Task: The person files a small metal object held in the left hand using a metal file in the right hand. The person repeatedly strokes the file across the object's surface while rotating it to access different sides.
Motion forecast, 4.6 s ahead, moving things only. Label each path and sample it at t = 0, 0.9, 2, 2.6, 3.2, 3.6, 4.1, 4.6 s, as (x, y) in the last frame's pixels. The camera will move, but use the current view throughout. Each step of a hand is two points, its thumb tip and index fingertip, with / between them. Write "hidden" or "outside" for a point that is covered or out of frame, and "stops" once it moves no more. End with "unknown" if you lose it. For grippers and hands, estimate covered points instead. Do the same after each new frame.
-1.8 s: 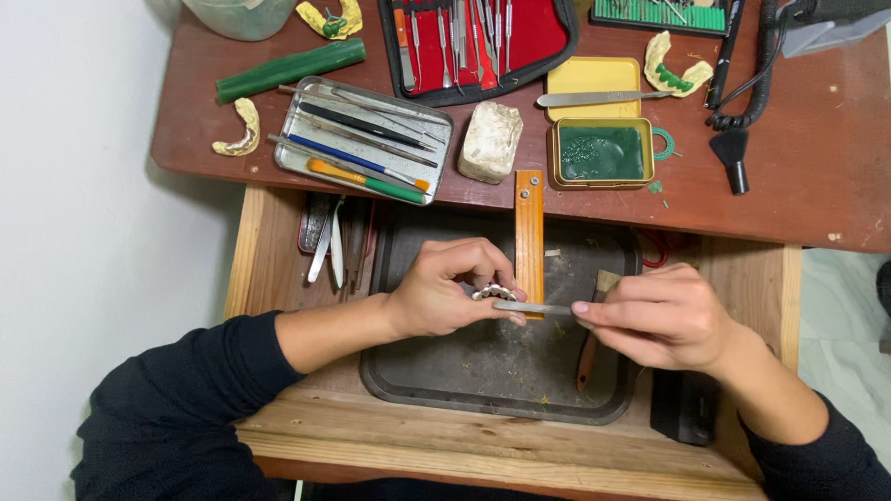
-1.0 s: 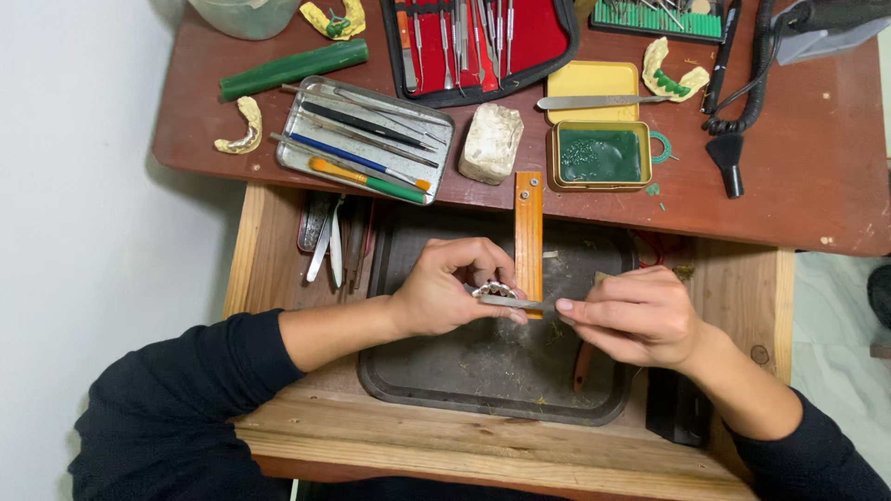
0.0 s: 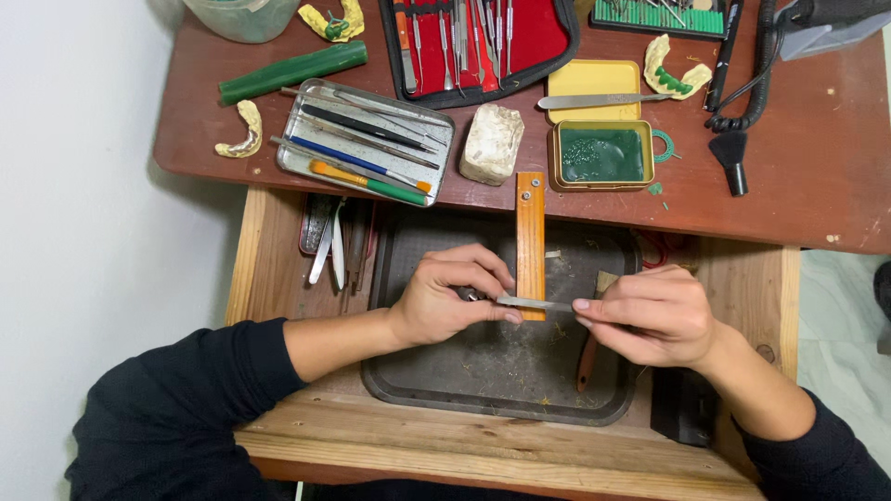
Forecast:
small silver dental grill: (490, 296) (507, 304) (511, 308) (506, 313) (509, 313) (507, 307) (506, 311) (508, 301)
flat metal file: (543, 305) (525, 313) (536, 317) (524, 310) (522, 310) (534, 319) (533, 323) (521, 315)
left hand: (524, 315)/(508, 300) (512, 307)/(513, 302) stops
right hand: (583, 311)/(576, 312) (571, 323)/(559, 322) (583, 323)/(573, 324) (570, 318)/(558, 319) (563, 320)/(556, 321) (577, 325)/(568, 326) (576, 328)/(567, 329) (563, 322)/(557, 322)

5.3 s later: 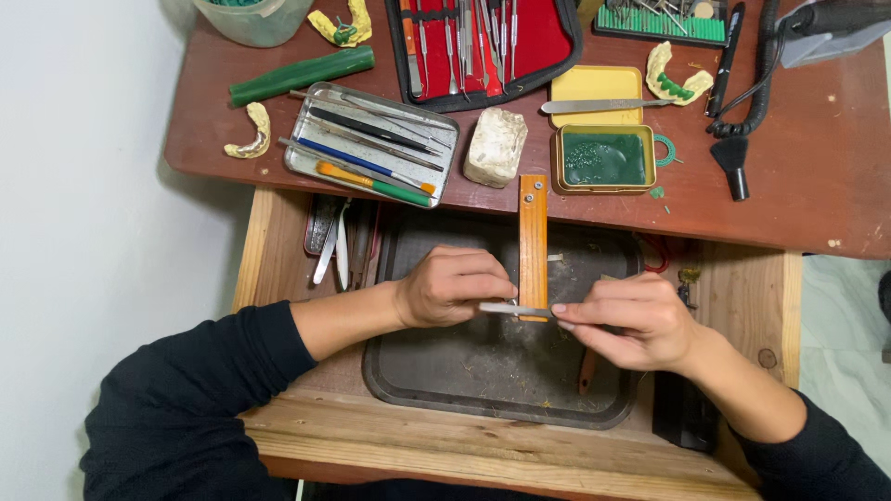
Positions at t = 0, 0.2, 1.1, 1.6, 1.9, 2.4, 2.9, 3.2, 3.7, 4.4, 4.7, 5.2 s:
small silver dental grill: (512, 302) (513, 303) (495, 300) (494, 300) (497, 302) (493, 301) (490, 302) (486, 308) (489, 299) (500, 306) (491, 298) (492, 302)
flat metal file: (523, 310) (529, 310) (519, 314) (524, 311) (541, 302) (522, 312) (523, 313) (518, 309) (518, 310) (535, 300) (514, 311) (526, 315)
left hand: (512, 303)/(515, 299) (510, 306)/(518, 299) (513, 307)/(521, 299) (517, 314)/(521, 302) (519, 316)/(519, 302) stops
right hand: (569, 320)/(559, 318) (573, 318)/(563, 318) (571, 324)/(560, 322) (573, 324)/(558, 323) (585, 312)/(575, 310) (570, 324)/(561, 323) (571, 323)/(563, 323) (564, 324)/(553, 323) (565, 322)/(556, 321) (579, 313)/(569, 312) (564, 326)/(550, 323) (574, 326)/(560, 325)

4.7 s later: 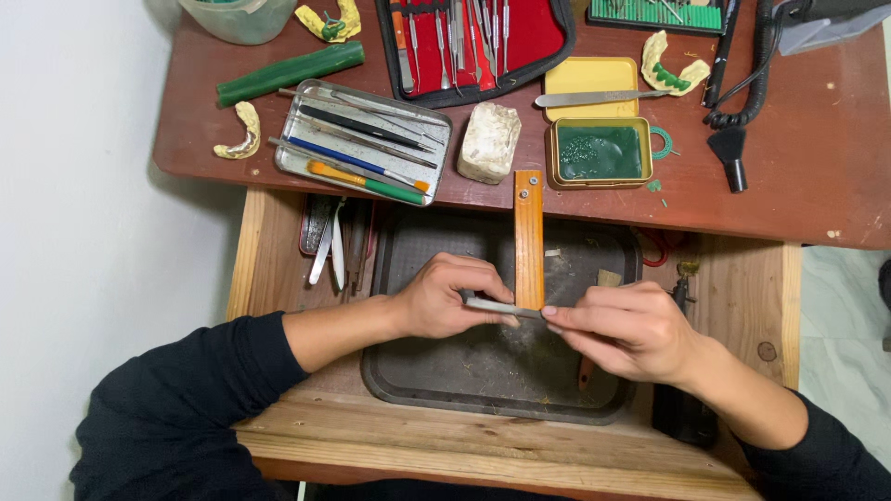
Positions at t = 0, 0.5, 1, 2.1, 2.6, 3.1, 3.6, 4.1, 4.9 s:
small silver dental grill: (487, 296) (488, 301) (487, 298) (487, 297) (500, 303) (489, 299) (491, 302) (500, 306) (507, 302)
flat metal file: (511, 309) (523, 313) (525, 310) (519, 310) (517, 302) (531, 312) (531, 315) (545, 292) (529, 312)
right hand: (562, 324)/(547, 321) (572, 324)/(557, 323) (571, 323)/(558, 319) (568, 325)/(554, 324) (567, 316)/(554, 313) (583, 324)/(573, 325) (580, 326)/(572, 326) (590, 306)/(579, 303) (584, 327)/(572, 325)

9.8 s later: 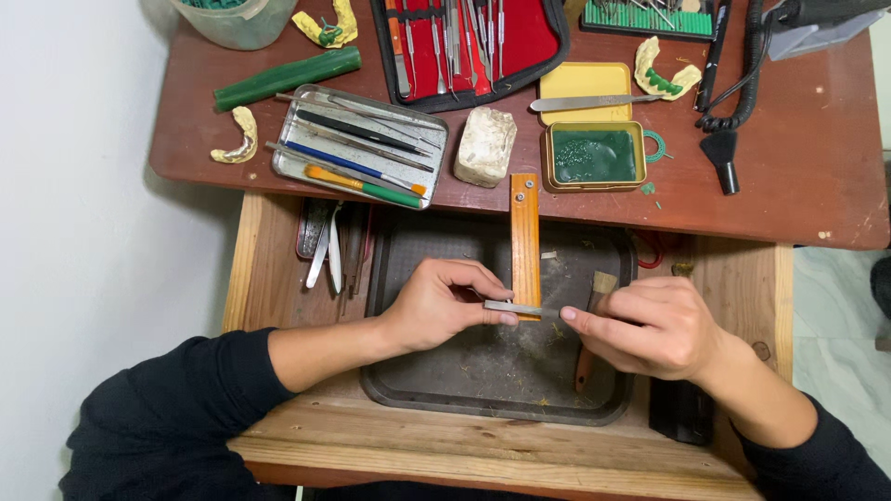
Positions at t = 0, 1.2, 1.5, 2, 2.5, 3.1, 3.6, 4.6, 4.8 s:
flat metal file: (530, 309) (515, 307) (534, 312) (525, 318) (550, 286) (552, 288) (551, 299) (560, 308) (542, 306)
right hand: (581, 315)/(569, 319) (564, 318)/(552, 317) (582, 321)/(569, 320) (574, 327)/(561, 326) (599, 299)/(591, 300) (604, 316)/(595, 297) (598, 312)/(591, 301) (606, 322)/(602, 312) (591, 320)/(580, 309)

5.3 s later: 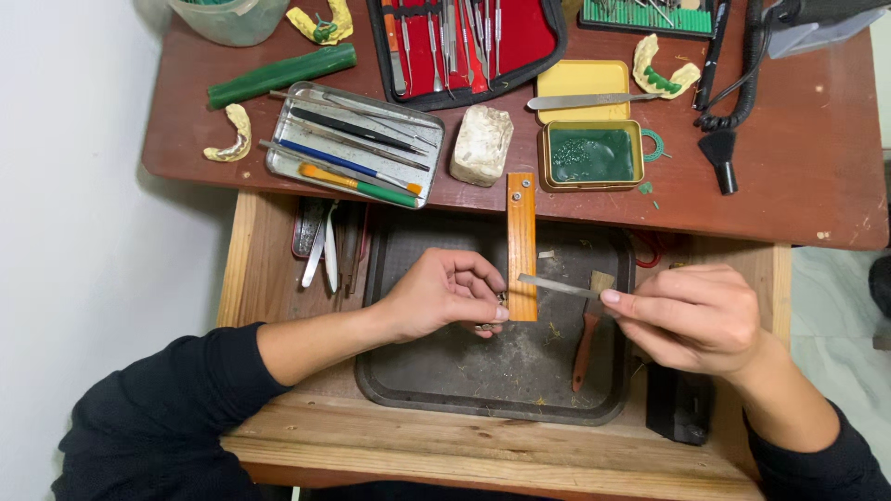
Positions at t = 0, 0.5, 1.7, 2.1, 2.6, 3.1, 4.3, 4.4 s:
flat metal file: (565, 288) (554, 303) (540, 308) (540, 306) (521, 293) (515, 305) (529, 314) (509, 309)
left hand: (506, 319)/(502, 297) (507, 324)/(507, 300) (518, 332)/(514, 304) stops
right hand: (614, 314)/(607, 298) (603, 319)/(594, 306) (590, 326)/(578, 310) (593, 324)/(581, 322) (574, 316)/(559, 313) (567, 323)/(552, 320) (585, 330)/(572, 329) (566, 329)/(553, 328)

